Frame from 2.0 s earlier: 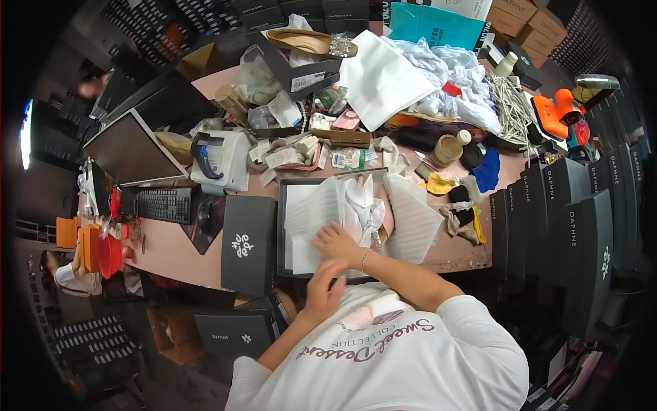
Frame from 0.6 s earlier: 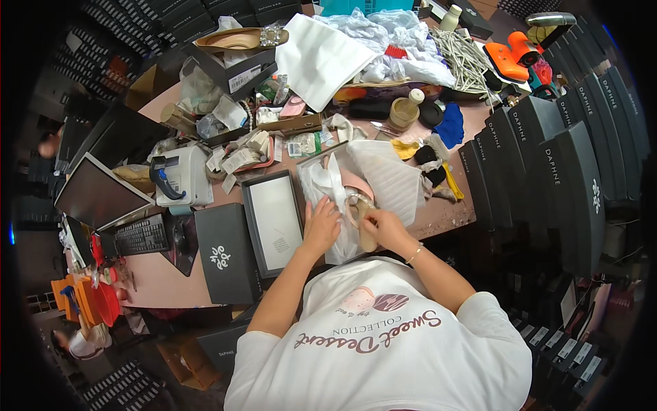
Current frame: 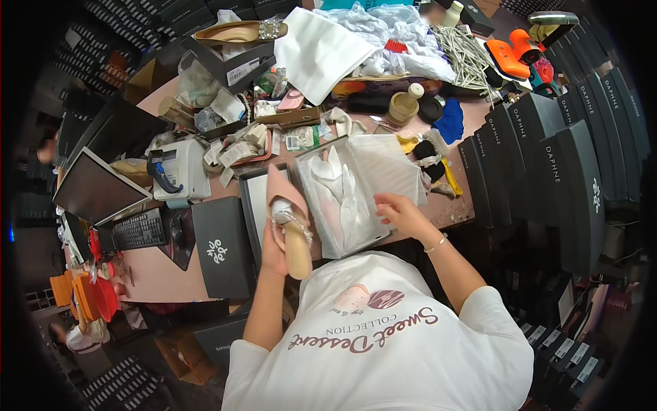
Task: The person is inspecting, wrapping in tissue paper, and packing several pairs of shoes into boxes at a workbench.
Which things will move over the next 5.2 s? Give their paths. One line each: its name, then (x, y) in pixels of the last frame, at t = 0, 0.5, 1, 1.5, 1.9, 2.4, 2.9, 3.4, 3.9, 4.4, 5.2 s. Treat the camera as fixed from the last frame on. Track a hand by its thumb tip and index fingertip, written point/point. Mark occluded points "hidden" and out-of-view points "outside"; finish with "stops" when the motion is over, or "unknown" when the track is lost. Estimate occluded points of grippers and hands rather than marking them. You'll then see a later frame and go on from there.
pink pointed shoe with rhinestone strap: (289, 221) (263, 221) stops
pink pointed shoe with rhinestone strap: (331, 209) (324, 211) (303, 193) (319, 277) (324, 263) (393, 176) (324, 213) (307, 217) (314, 205) (319, 218) (310, 214)
white fabric shoe bag: (331, 203) (323, 201) (318, 184) (320, 275) (321, 261) (321, 150) (385, 143) stops
white fabric shoe bag: (351, 206) (351, 221) (343, 223) (342, 189) stops
white paper stuffing ball: hidden hidden hidden hidden hidden (396, 175) (329, 226) (321, 227) hidden hidden (308, 218)
white paper stuffing ball: (281, 210) (264, 210) stops
left hand: (271, 218)/(296, 213) (334, 185)/(319, 169) (291, 174)/(299, 166) (325, 262)/(331, 240) (288, 273)/(289, 249) (332, 198)/(332, 183) (317, 217)/(333, 211) (325, 238)/(310, 218) (329, 227)/(310, 205) (336, 237)/(320, 212) (324, 238)/(307, 214)
right hand: (378, 205)/(374, 200) (367, 236)/(367, 230) (361, 237)/(352, 230) (360, 261)/(345, 238) (372, 248)/(359, 221) (408, 207)/(414, 173) (342, 213)/(339, 205) (343, 195)/(350, 193) (334, 187)/(331, 177) (313, 184)/(292, 170) (314, 220)/(317, 210)

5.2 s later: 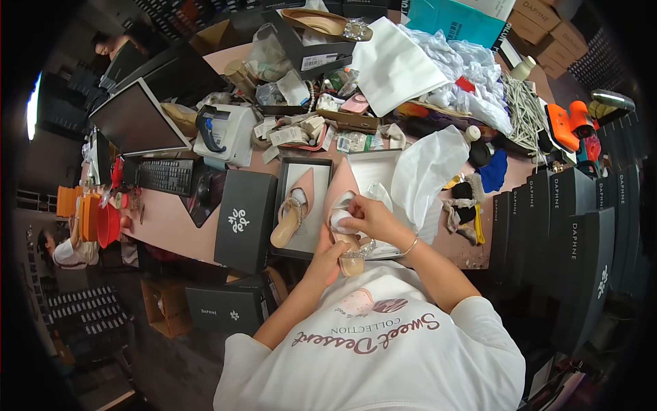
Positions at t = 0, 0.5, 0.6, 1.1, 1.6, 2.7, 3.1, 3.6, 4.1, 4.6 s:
pink pointed shoe with rhinestone strap: (293, 209) (293, 209) (293, 209) (293, 209) (293, 209) (301, 210) (350, 236) (356, 229) (331, 220) (354, 219)
pink pointed shoe with rhinestone strap: (344, 216) (347, 214) (350, 210) (384, 213) (439, 235) (454, 212) stops
translucent striped wrapping paper: (426, 221) (426, 221) (426, 221) (426, 221) (426, 221) (394, 213) stops
white paper stuffing ball: (340, 219) (348, 211) (353, 204) (390, 206) hidden hidden hidden hidden hidden hidden
white paper stuffing ball: (298, 196) (298, 196) (298, 196) (298, 196) (298, 196) (298, 198) (358, 219) (363, 229) (386, 215) (377, 201)
left hand: (349, 243)/(340, 214) (351, 245)/(344, 211) (352, 243)/(347, 209) (376, 251)/(377, 216) (352, 234)/(350, 218) (275, 217)/(300, 218) (324, 240)/(348, 245) (350, 265)/(354, 269) (336, 246)/(344, 247) (357, 245)/(365, 248)
right hand: (345, 223)/(351, 214) (358, 224)/(358, 217) (362, 214)/(363, 208) (401, 211)/(421, 186) (437, 208)/(444, 182) (379, 238)/(384, 227) (401, 228)/(397, 214) (363, 223)/(364, 212) (383, 226)/(397, 212) (384, 228)/(382, 222)

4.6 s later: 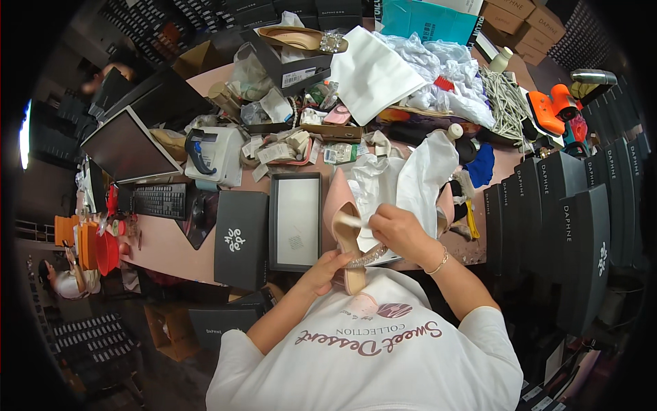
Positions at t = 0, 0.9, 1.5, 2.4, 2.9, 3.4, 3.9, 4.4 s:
pink pointed shoe with rhinestone strap: (345, 228) (324, 236) (341, 241) (316, 243) (342, 225) (338, 223) (292, 211) (329, 209)
white paper stuffing ball: (366, 207) (352, 189) (350, 190) (347, 190) (342, 213) (333, 207) hidden hidden
small white foam toe insert: (350, 220) (315, 226) (314, 230) (313, 235) hidden hidden hidden hidden
left hand: (351, 253)/(359, 255) (334, 263)/(343, 260) (356, 265)/(353, 250) (337, 263)/(338, 256) (355, 260)/(356, 243) (330, 250)/(339, 244) (295, 239)/(283, 215) (317, 240)/(323, 217)
right hand: (374, 233)/(372, 228) (376, 226)/(377, 220) (338, 223)/(332, 215) (347, 198)/(351, 183) (340, 225)/(350, 193) (392, 225)/(406, 202) (429, 239)/(445, 226) (454, 235)/(441, 243)

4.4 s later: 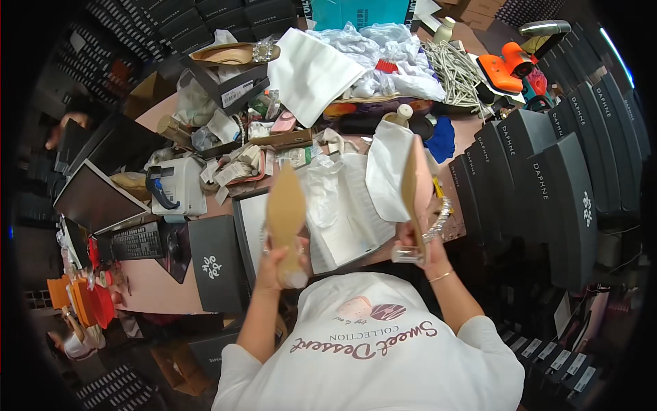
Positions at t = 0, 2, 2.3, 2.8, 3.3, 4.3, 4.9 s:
pink pointed shoe with rhinestone strap: (286, 221) (275, 251) (284, 256) (339, 260) (337, 270) (331, 266) (345, 282)
pink pointed shoe with rhinestone strap: (419, 200) (340, 225) (336, 212) stops
white fabric shoe bag: (389, 170) (309, 188) stops
left hand: (285, 253)/(287, 229) (248, 279)/(276, 262) (257, 269)/(292, 263) (336, 229)/(354, 219) (339, 238)/(350, 223) (317, 246)/(321, 218) (306, 266)/(321, 242)
right hand: (422, 217)/(411, 228) (316, 219)/(320, 216) (309, 222)/(304, 214) (400, 191)/(398, 194) (414, 196)/(414, 189) (364, 180)/(358, 177) (329, 265)/(328, 260)

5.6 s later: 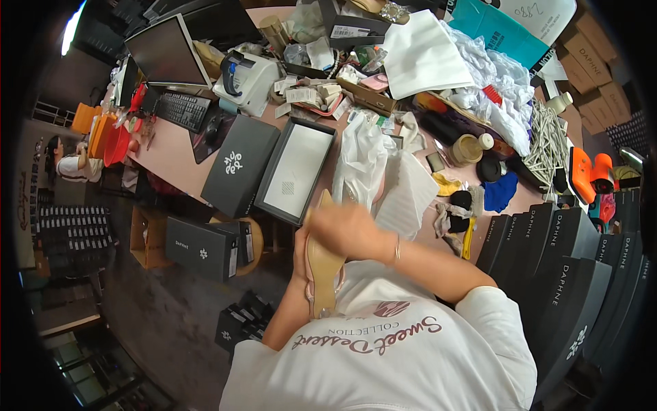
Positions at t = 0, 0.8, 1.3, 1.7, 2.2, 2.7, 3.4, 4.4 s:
pink pointed shoe with rhinestone strap: (323, 259) (315, 254) (295, 196) (294, 161) stops
pink pointed shoe with rhinestone strap: (375, 186) (375, 186) (375, 186) (374, 193) (363, 206) (372, 249) (355, 239) (354, 248)
small yellowish rubber eraser: (328, 190) (325, 192) (360, 183) (386, 178) (413, 171) (391, 182) (353, 251) (382, 166)
left hand: (303, 220)/(335, 212) (294, 221)/(327, 211) (298, 172)/(296, 149) (361, 225)/(359, 209) (335, 225)/(344, 224) (349, 236)/(354, 223) (334, 222)/(359, 219) (321, 224)/(360, 224)
right hand: (319, 249)/(322, 245) (333, 253)/(334, 249) (361, 201)/(364, 206) (383, 205)/(382, 212) (416, 168)/(411, 171) (381, 179)/(379, 185) (361, 251)/(364, 248) (384, 174)/(392, 172)

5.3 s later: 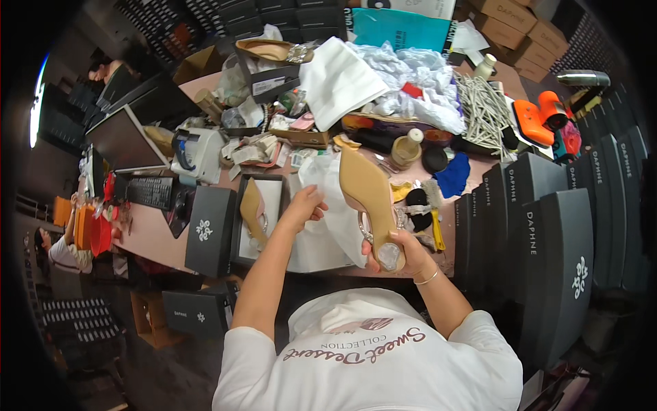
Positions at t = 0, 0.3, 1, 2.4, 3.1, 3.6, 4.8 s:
pink pointed shoe with rhinestone strap: (371, 206) (388, 208) (357, 244) (363, 204) (361, 220) (321, 214) (322, 213)
white fabric shoe bag: (331, 195) (265, 142) (312, 187) (361, 201) (345, 211) (314, 218) (322, 217)
white fabric shoe bag: hidden (318, 204) (318, 204) (318, 204) hidden hidden (239, 191)
left hand: (321, 193)/(315, 184) (212, 157)/(228, 155) (297, 218)/(303, 202) (375, 274)/(393, 255) (294, 239)/(294, 225) (295, 249)/(308, 239) (207, 197)/(209, 193)
right hand: (389, 234)/(366, 235) (410, 221)/(381, 226) (379, 265)/(365, 264) (380, 217)/(369, 206) (371, 229)/(358, 218) (304, 253)/(302, 226) (324, 235)/(329, 214)

